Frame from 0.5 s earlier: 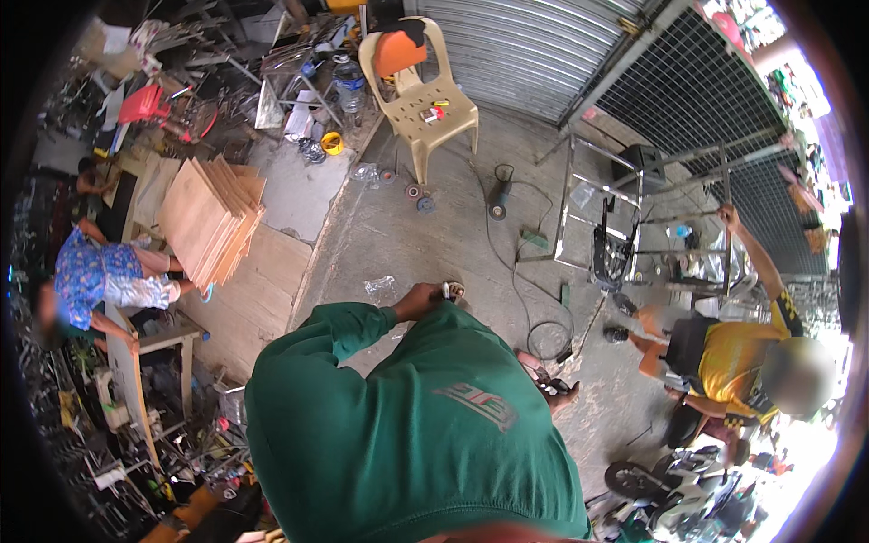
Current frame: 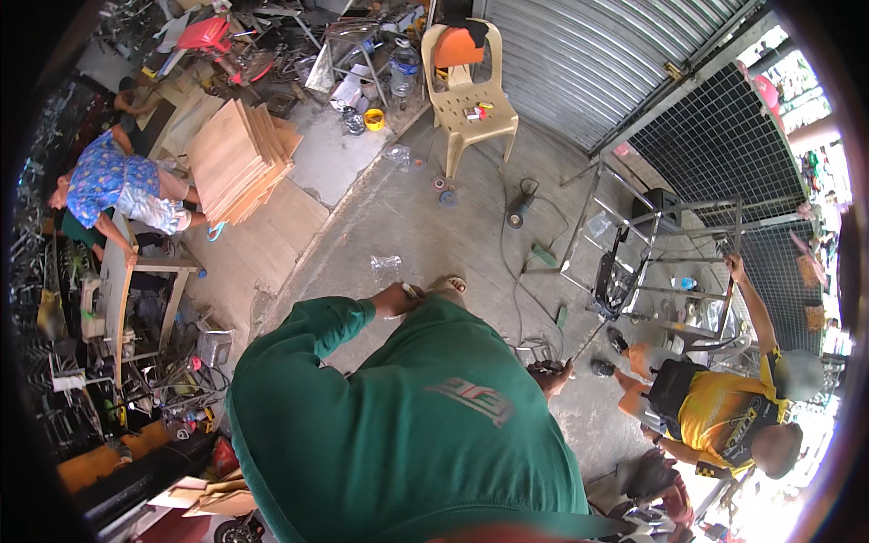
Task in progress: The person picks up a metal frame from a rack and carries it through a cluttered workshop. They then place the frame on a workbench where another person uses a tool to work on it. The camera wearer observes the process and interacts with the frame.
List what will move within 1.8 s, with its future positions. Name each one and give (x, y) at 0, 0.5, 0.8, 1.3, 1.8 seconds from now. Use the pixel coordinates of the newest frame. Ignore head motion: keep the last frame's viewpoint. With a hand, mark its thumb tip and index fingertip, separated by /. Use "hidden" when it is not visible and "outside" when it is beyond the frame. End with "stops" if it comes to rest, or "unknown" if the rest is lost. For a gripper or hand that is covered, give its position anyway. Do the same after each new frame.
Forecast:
small metal frame: (546, 368) (527, 367) (535, 354) (513, 294) (508, 235)
left hand: (421, 307)/(424, 301) (418, 323)/(422, 306) (413, 297)/(419, 278) (406, 266)/(411, 255) (398, 243)/(398, 224)
right hand: (572, 363)/(554, 367) (551, 362)/(547, 362) (553, 351)/(553, 350) (546, 289)/(536, 290) (503, 220)/(500, 232)

